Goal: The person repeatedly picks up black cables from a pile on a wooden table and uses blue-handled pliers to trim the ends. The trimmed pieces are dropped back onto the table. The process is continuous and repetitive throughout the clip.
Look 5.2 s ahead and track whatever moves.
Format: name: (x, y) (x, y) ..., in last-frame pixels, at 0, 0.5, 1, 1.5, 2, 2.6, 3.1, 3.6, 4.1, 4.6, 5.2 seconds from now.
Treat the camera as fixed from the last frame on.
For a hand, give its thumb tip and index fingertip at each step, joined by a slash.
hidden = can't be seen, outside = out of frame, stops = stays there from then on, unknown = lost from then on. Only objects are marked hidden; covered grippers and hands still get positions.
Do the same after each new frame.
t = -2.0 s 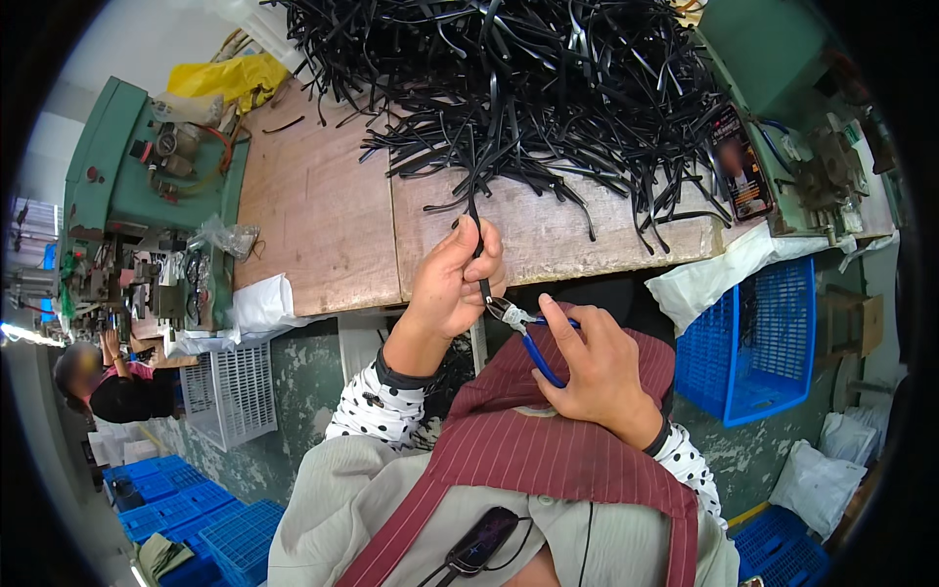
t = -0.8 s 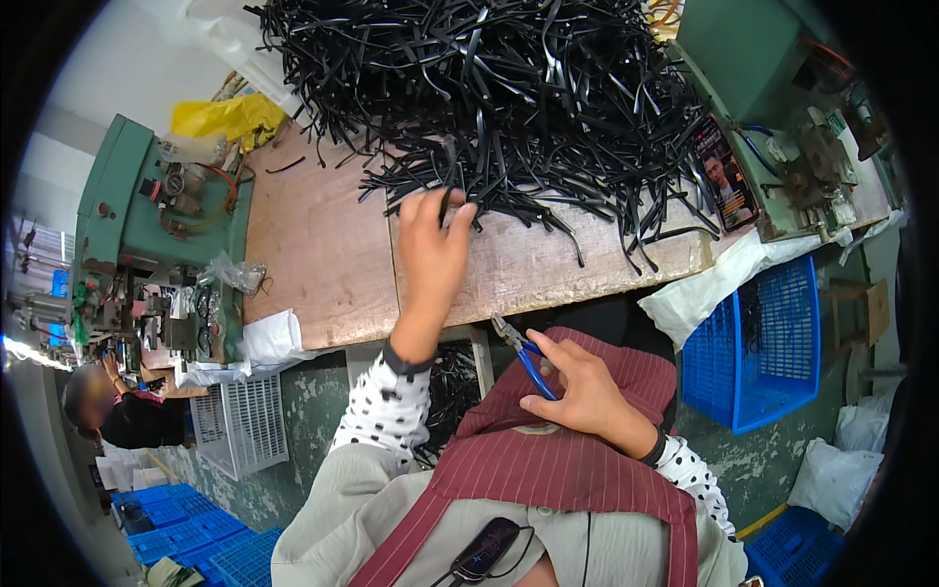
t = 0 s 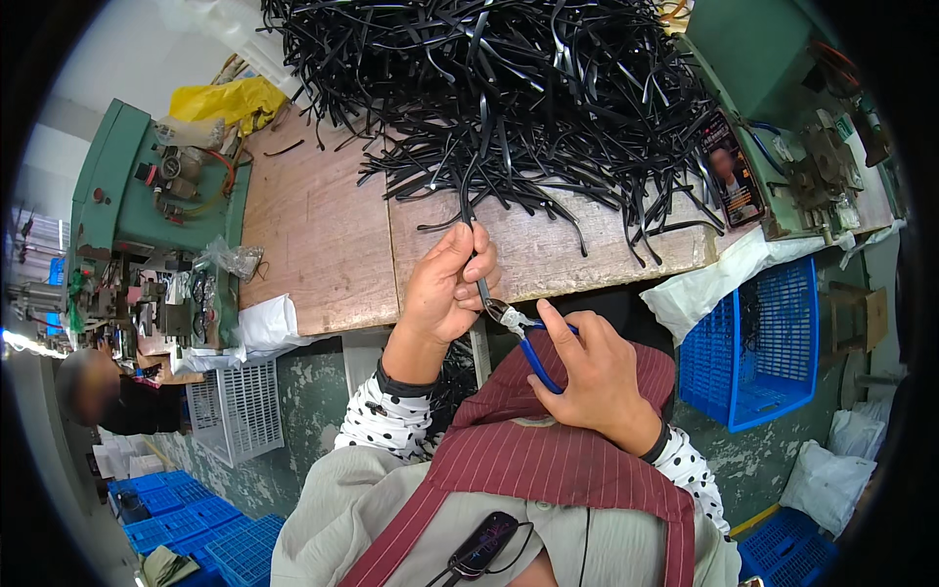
bunch of black cable pieces: (472, 244) (430, 250) (427, 259) (441, 147) (404, 234) (458, 238) (411, 295) (425, 263) (439, 171) (433, 241) (453, 242)
left hand: (459, 221)/(475, 247) (422, 244)/(451, 258) (426, 259)/(454, 261) (450, 156)/(431, 150) (409, 216)/(423, 208) (462, 229)/(488, 241) (433, 291)/(453, 274) (442, 248)/(453, 245) (452, 167)/(443, 180) (445, 233)/(461, 239) (451, 230)/(475, 254)

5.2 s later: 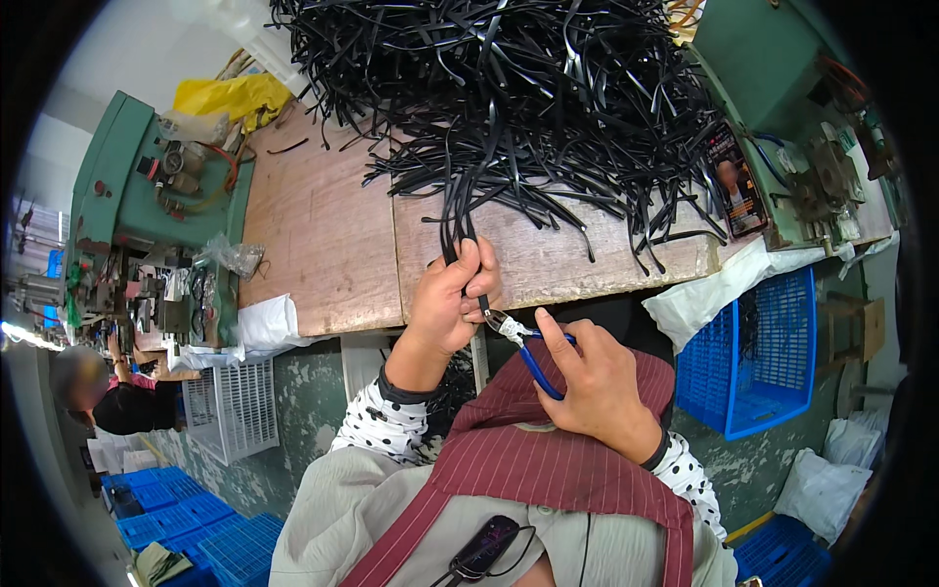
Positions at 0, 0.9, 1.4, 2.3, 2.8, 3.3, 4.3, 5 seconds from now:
bunch of black cable pieces: (461, 247) (425, 240) (415, 202) (461, 246) (409, 303) (416, 281) (443, 242) (427, 263)
left hand: (459, 235)/(483, 259) (439, 229)/(449, 232) (434, 189)/(435, 195) (459, 226)/(486, 258) (413, 292)/(446, 290) (416, 265)/(448, 273) (445, 228)/(467, 246) (437, 247)/(460, 267)
right hand: (546, 382)/(543, 313) (530, 393)/(538, 319) (534, 390)/(546, 310) (546, 383)/(546, 307) (526, 397)/(532, 314) (528, 396)/(530, 321) (539, 380)/(547, 306) (542, 383)/(541, 310)

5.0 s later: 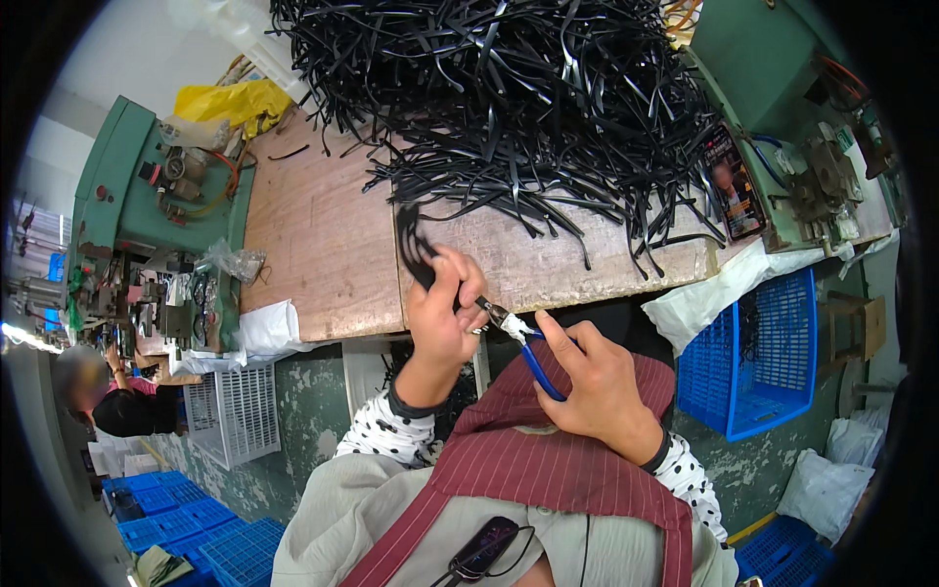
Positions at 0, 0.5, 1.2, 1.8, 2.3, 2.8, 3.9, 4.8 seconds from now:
blue-handled pliers: (527, 339) (527, 339) (542, 337) (531, 338) (528, 347) (534, 342) (549, 326) (541, 329)
bunch of black cable pieces: (427, 269) (423, 279) (508, 175) (458, 251) (470, 255) (436, 305) (455, 230) (492, 177)
left hand: (436, 252)/(459, 272) (436, 271)/(457, 281) (505, 189)/(522, 165) (442, 229)/(472, 254) (461, 239)/(483, 274) (461, 314)/(476, 297) (441, 201)/(470, 217) (484, 193)/(480, 186)
right hand: (542, 387)/(540, 314) (533, 395)/(534, 320) (541, 394)/(555, 320) (546, 384)/(548, 311) (552, 389)/(545, 320) (539, 402)/(540, 324) (543, 388)/(563, 308) (539, 391)/(557, 312)

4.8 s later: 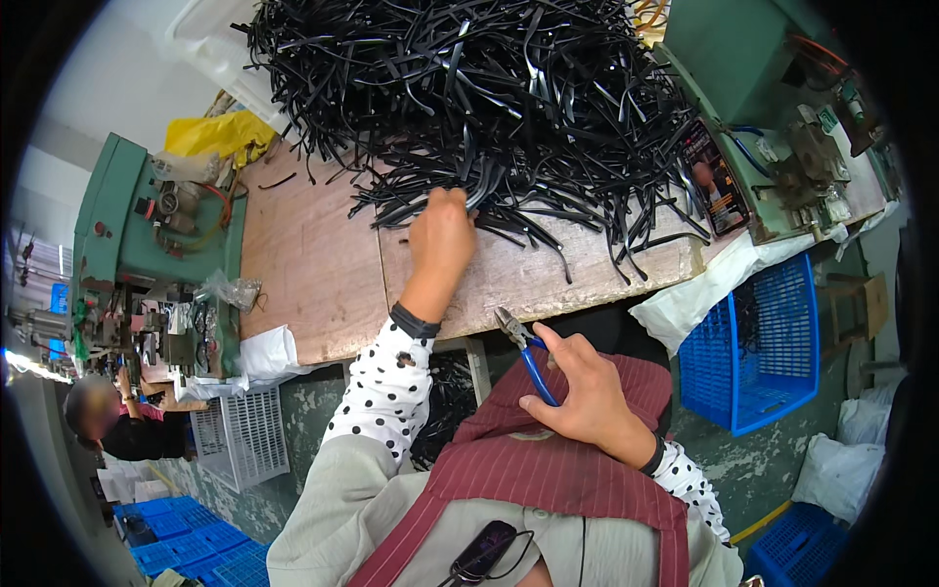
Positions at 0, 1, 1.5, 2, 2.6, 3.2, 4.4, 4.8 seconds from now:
blue-handled pliers: (524, 343) (512, 356) (512, 352) (512, 353) (522, 350) (522, 347) (510, 358) (520, 354)
bunch of black cable pieces: (471, 197) (440, 277) (407, 301) (411, 301) (471, 207) (437, 283) (422, 343) (436, 288)
left hand: (465, 213)/(460, 206) (452, 268)/(472, 284) (426, 295)/(447, 295) (425, 290)/(445, 295) (461, 227)/(465, 202) (461, 285)/(469, 266) (458, 333)/(460, 320) (453, 271)/(459, 259)
right hand: (527, 403)/(539, 326) (531, 399)/(526, 328) (528, 401)/(524, 328) (525, 408)/(521, 336) (527, 405)/(534, 329) (533, 399)/(537, 325) (520, 415)/(516, 338) (526, 408)/(525, 336)

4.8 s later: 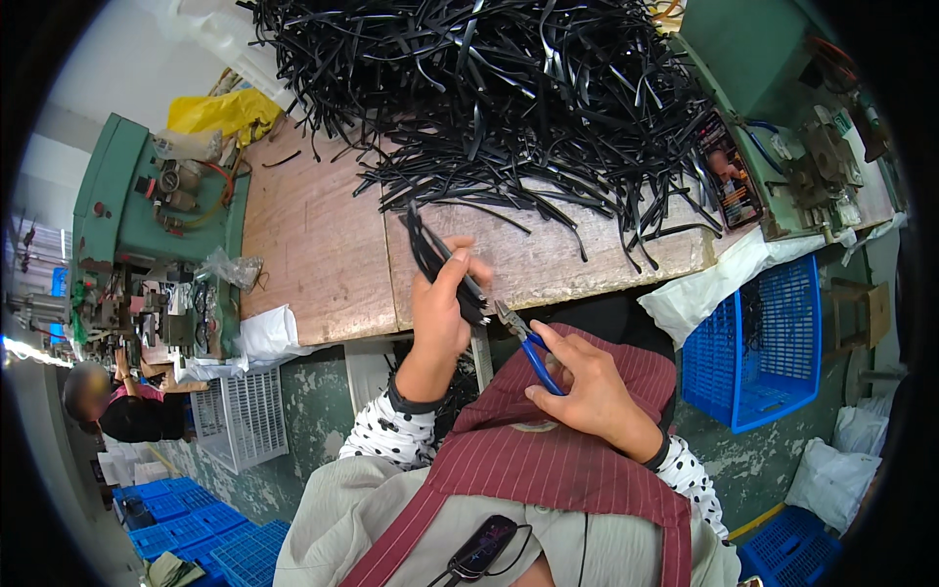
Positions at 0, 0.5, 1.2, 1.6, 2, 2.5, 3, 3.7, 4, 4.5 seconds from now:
bunch of black cable pieces: (442, 267) (451, 207) (432, 255) (448, 262) (402, 295) (410, 293) (446, 177) (452, 264) (427, 248) (432, 269)
left hand: (460, 250)/(466, 238) (458, 227)/(441, 232) (426, 234)/(451, 259) (439, 245)/(460, 280) (400, 296)/(440, 296) (419, 288)/(447, 285) (428, 187)/(447, 164) (461, 263)/(452, 264) (434, 241)/(455, 265) (440, 261)/(457, 285)

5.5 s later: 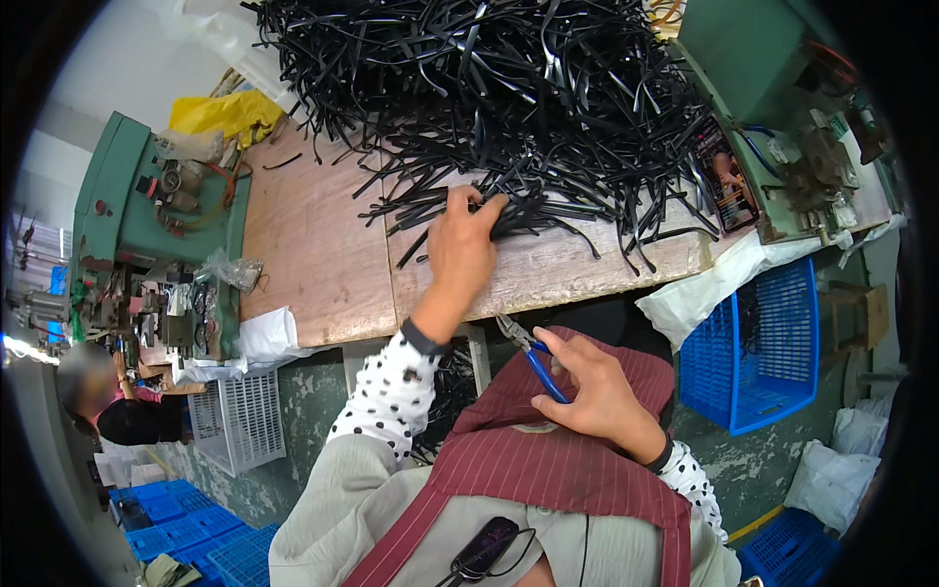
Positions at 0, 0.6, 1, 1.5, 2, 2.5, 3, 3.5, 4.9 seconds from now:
bunch of black cable pieces: (496, 216) (445, 249) (446, 264) (422, 281) (418, 298) (408, 242) (423, 203) (431, 251) (427, 281)
left hand: (478, 228)/(498, 202) (459, 251)/(459, 258) (436, 241)/(462, 276) (412, 274)/(451, 292) (423, 298)/(456, 300) (443, 231)/(446, 238) (413, 226)/(409, 216) (434, 241)/(458, 255) (445, 270)/(461, 289)
right hand: (538, 402)/(536, 328) (539, 396)/(542, 320) (544, 387)/(535, 318) (548, 391)/(536, 324) (543, 403)/(533, 330) (536, 398)/(542, 314) (542, 396)/(550, 316) (540, 390)/(545, 309) (536, 400)/(530, 327)

